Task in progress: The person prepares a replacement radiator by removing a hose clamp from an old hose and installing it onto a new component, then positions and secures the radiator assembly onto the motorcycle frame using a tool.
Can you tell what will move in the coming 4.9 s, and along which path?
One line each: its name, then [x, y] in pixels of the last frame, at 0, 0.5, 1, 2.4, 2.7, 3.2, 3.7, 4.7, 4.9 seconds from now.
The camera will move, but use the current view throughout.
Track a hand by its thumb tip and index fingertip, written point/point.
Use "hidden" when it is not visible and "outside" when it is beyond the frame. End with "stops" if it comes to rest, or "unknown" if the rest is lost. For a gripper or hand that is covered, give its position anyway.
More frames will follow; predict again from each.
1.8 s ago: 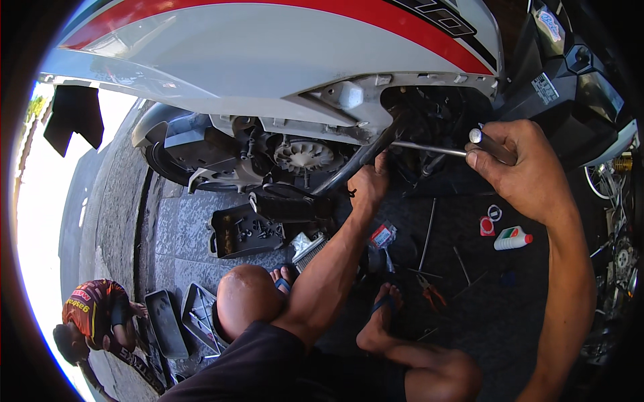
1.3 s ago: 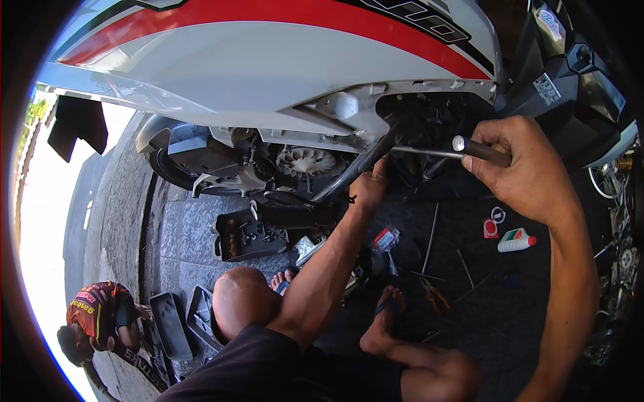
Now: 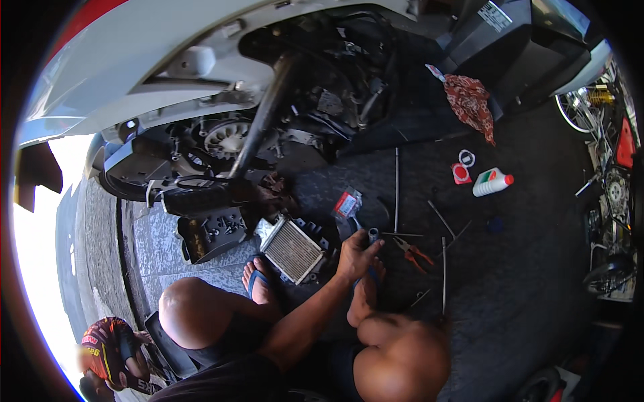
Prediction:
curved rubber hose: [372, 239] [365, 225] [347, 232] [359, 250] [328, 219] [255, 145] [245, 111] [343, 241] [344, 242]
left hand: [381, 241]/[374, 241] [373, 226]/[370, 231] [344, 223]/[345, 220] [303, 227]/[311, 232] [317, 233]/[323, 238] [264, 162]/[258, 155] [241, 133]/[240, 127] [328, 235]/[335, 234] [330, 237]/[336, 239]
right hand: [424, 326]/[419, 330] [409, 304]/[403, 304] [353, 249]/[351, 241] [369, 250]/[361, 240] [357, 248]/[356, 237] [315, 229]/[316, 209] [337, 245]/[334, 235] [359, 249]/[358, 241] [357, 253]/[357, 246]

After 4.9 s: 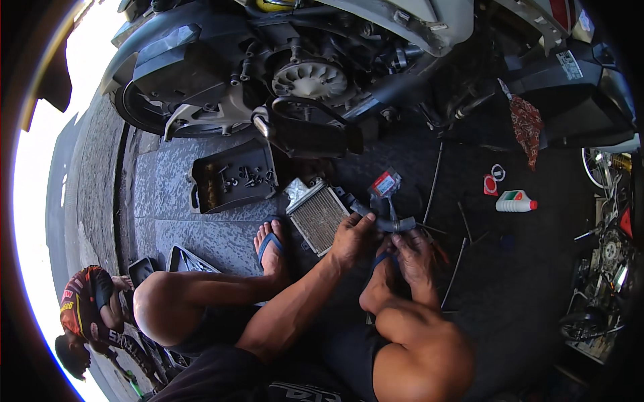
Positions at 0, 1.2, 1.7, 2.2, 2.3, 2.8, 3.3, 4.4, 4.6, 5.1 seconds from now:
curved rubber hose: [384, 223] [321, 218] [346, 222] [377, 237] [381, 240] [365, 274] [360, 274] [367, 277] stops
metal hose clamp: hidden hidden [387, 191] [397, 222] [402, 225] [401, 232] [403, 236] [410, 242] stops
left hand: [372, 215]/[376, 218] [324, 219]/[331, 218] [340, 218]/[352, 223] [379, 231]/[385, 239] [383, 236]/[389, 243] [382, 244]/[400, 251] [375, 249]/[400, 255] [394, 252]/[399, 259] [391, 249]/[397, 254] [392, 252]/[400, 252]
right hand: [396, 238]/[396, 230] [349, 186]/[339, 183] [383, 199]/[384, 185] [403, 233]/[396, 208] [407, 237]/[398, 210] [411, 242]/[400, 216] [425, 244]/[403, 217] [422, 249]/[408, 226] [413, 253]/[404, 227] [410, 254]/[403, 227]

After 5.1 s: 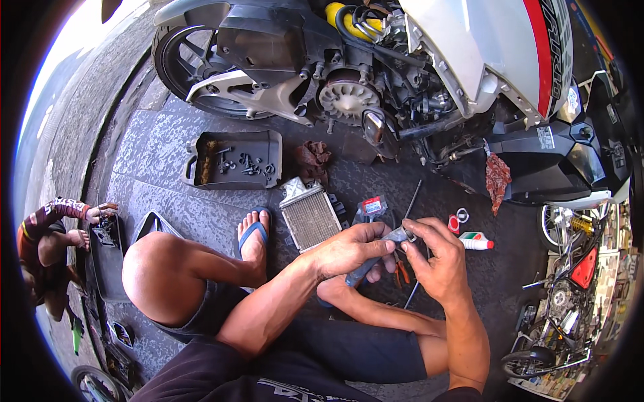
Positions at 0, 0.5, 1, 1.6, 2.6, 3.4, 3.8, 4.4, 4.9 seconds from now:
curved rubber hose: [368, 264] [367, 251] [366, 237] [372, 219] [379, 221] [384, 231] [382, 234] [378, 238] [371, 245]
metal hose clamp: [409, 234] [391, 227] [382, 225] [380, 208] [383, 217] [385, 231] [382, 232] [382, 227] [381, 237]
orange-handled pliers: [401, 270] [401, 270] [397, 266] [393, 260] [403, 254] [406, 260] [404, 262] [401, 268] [399, 275]
left hand: [395, 243]/[396, 247] [380, 218]/[390, 240] [373, 209]/[384, 223] [370, 200]/[386, 208] [375, 212]/[380, 204] [384, 232]/[387, 217] [379, 231]/[383, 220] [380, 224]/[385, 221] [381, 230]/[387, 231]
right hand: [409, 245]/[409, 223] [401, 239]/[397, 221] [397, 234]/[397, 216] [388, 279]/[394, 269] [393, 290]/[406, 249] [398, 291]/[408, 262] [403, 296]/[408, 278] [402, 303]/[405, 290] [407, 309]/[412, 304]

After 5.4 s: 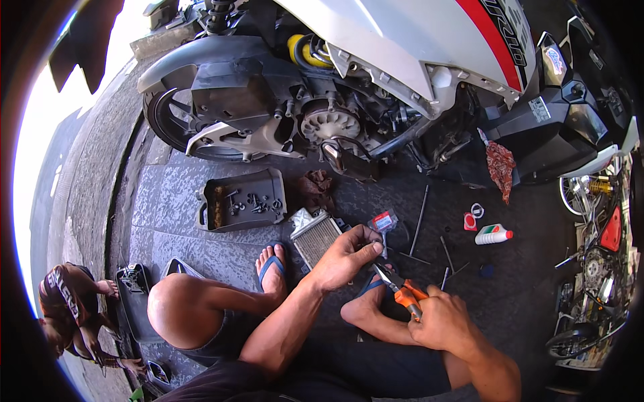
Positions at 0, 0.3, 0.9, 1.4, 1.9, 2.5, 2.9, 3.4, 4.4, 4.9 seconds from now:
metal hose clamp: [372, 258] [367, 263] [371, 265] [363, 253] hidden hidden hidden [368, 260] [381, 269] [381, 267]
orange-handled pliers: [401, 290] [397, 293] [400, 294] [403, 292] [391, 294] [390, 293] [393, 294] [396, 306] [401, 296] [399, 295]
left hand: [382, 245]/[381, 244] [376, 238]/[382, 240] [381, 244]/[385, 243] [364, 226]/[371, 227] [361, 225]/[359, 221] [367, 229]/[364, 223] [368, 231]/[364, 224] [370, 230]/[375, 230] [383, 243]/[381, 240] [387, 246]/[382, 242]
right hand: [416, 322]/[421, 315] [414, 325]/[421, 318] [417, 326]/[422, 316] [420, 321]/[418, 306] [399, 330]/[397, 297] [397, 329]/[396, 295] [398, 325]/[397, 299] [406, 331]/[411, 328] [410, 333]/[408, 301] [406, 331]/[404, 297]

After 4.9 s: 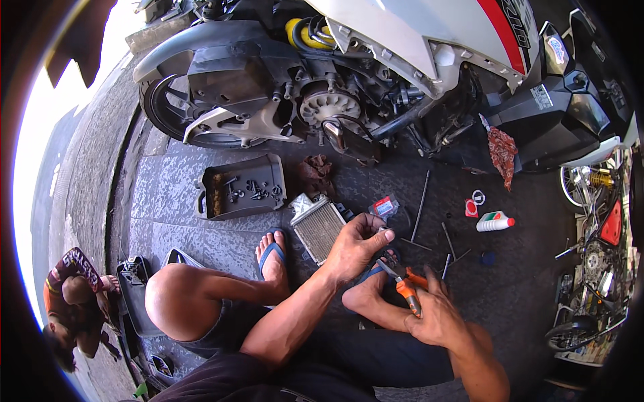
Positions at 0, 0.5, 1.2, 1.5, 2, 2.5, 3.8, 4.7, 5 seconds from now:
curved rubber hose: [376, 253] [373, 254] [357, 200] [353, 192] [355, 194] [357, 89] [305, 187] [357, 183] [359, 191]
metal hose clamp: [385, 252] [374, 240] hidden hidden hidden hidden hidden hidden [359, 199]
orange-handled pliers: [404, 281] [423, 265] [422, 271] stops
left hand: [391, 231]/[386, 226] [365, 206]/[376, 218] [356, 191]/[366, 202] [357, 200]/[347, 198] [362, 198]/[350, 201] [351, 96]/[345, 97] [334, 166]/[328, 162] [369, 195]/[354, 174] [366, 182]/[356, 184]
right hand: [411, 319]/[409, 284] [414, 276]/[417, 273] [353, 229]/[354, 219] [342, 218]/[349, 208] [346, 219]/[356, 207] [360, 212]/[359, 206] [386, 218]/[383, 215] [340, 216]/[352, 208] [352, 213]/[351, 206]

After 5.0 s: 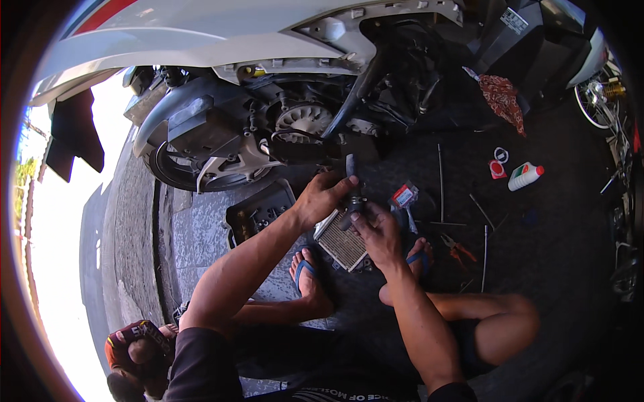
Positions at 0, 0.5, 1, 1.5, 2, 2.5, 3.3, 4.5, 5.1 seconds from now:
curved rubber hose: [353, 191] [365, 198] [397, 202] [416, 228] [408, 191] [401, 163] hidden [376, 170] [343, 113]
small metal radiator: [343, 240] [343, 240] [351, 236] [359, 233] [314, 185] [296, 148] [292, 137] stops
left hand: [355, 180]/[352, 185] [363, 182]/[358, 186] [328, 225]/[319, 248] [340, 217]/[329, 226] [283, 186]/[283, 174] [282, 157]/[271, 146] [288, 146]/[270, 136] [287, 147]/[264, 138] [287, 146]/[264, 137]
right hand: [352, 215]/[351, 208] [364, 210]/[359, 202] [396, 208]/[395, 200] [410, 227]/[414, 227] [396, 179]/[394, 177] [392, 154]/[383, 151] [386, 144]/[378, 139] [385, 140]/[384, 128] [357, 87]/[350, 82]

